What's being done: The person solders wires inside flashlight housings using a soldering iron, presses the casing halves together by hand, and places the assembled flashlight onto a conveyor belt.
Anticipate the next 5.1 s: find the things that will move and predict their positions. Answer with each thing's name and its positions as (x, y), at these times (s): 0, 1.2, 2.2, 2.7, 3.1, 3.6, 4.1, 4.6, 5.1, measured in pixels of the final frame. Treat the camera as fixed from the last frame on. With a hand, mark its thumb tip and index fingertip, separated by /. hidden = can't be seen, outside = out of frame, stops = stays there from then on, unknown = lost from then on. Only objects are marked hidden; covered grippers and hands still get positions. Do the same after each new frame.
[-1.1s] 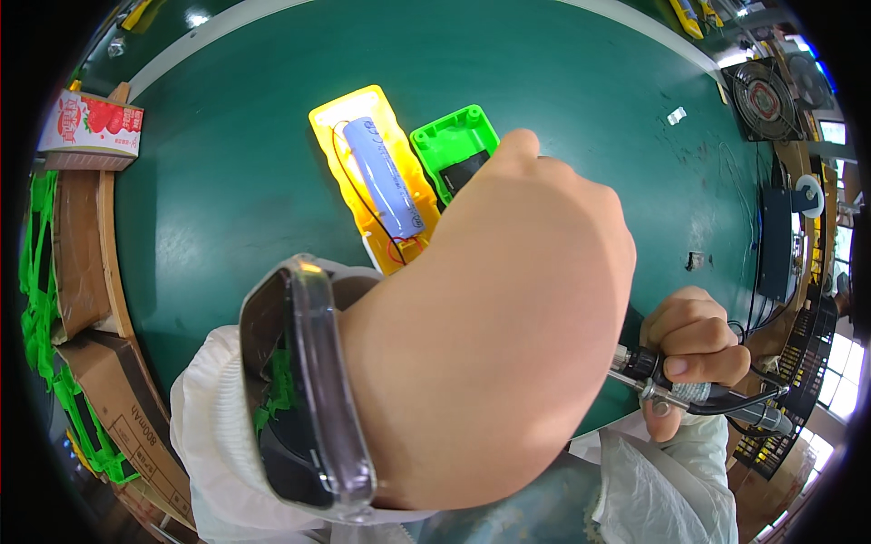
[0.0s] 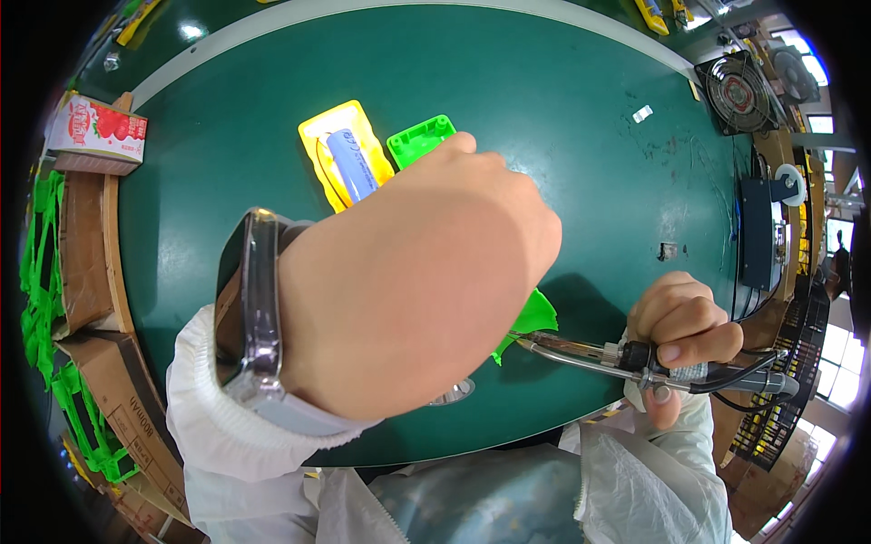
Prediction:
soldering iron: (680, 369) (694, 149) (666, 135) (663, 129) (664, 131) (659, 125) (661, 120) (674, 123) (678, 119)
green flashlight casing half: (456, 204) (446, 249) (376, 276) (334, 301) (308, 319) (251, 303) (242, 256) (222, 262) (253, 264)
left hand: (455, 283)/(455, 279) (473, 241)/(478, 237) (376, 292)/(407, 289) (342, 312)/(359, 309) (312, 325)/(323, 324) (248, 329)/(296, 312) (237, 274)/(279, 257) (205, 265)/(249, 257) (241, 271)/(305, 254)
right hand: (641, 409)/(675, 350) (671, 96)/(669, 105) (652, 81)/(651, 99) (655, 82)/(647, 96) (652, 84)/(646, 99) (648, 81)/(642, 101) (648, 80)/(644, 100) (666, 81)/(662, 101) (671, 93)/(673, 98)

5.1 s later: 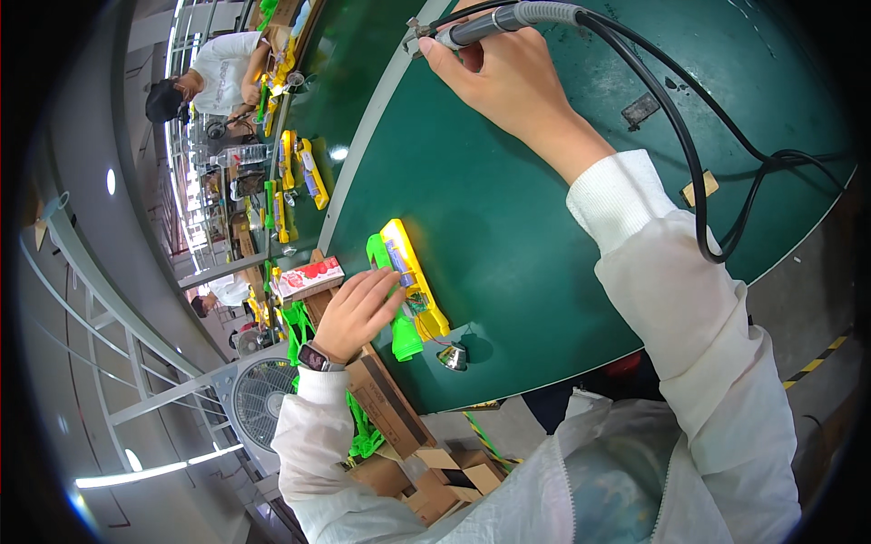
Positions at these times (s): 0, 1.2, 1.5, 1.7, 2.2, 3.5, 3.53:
soldering iron: (480, 26) (487, 23) (519, 24) (512, 30) (535, 4) outside outside
green flashlight casing half: (393, 299) (413, 279) (426, 274) (428, 274) (325, 102) (326, 119) (326, 119)
yellow flashlight housing with battery and reflector: (415, 280) (428, 275) (432, 272) (433, 273) (330, 106) (336, 119) (336, 119)
yellow flashlight housing with battery: (312, 173) (312, 173) (312, 173) (312, 173) hidden (321, 205) (323, 207)
left hand: (385, 305)/(402, 288) (401, 287)/(425, 264) (410, 278)/(437, 258) (414, 277)/(436, 258) (335, 129)/(312, 117) (333, 214)/(297, 230) (339, 218)/(301, 234)
right hand: (434, 45)/(452, 30) (426, 41)/(455, 36) (445, 37)/(474, 33) (439, 39)/(463, 34) (476, 4)/outside stops

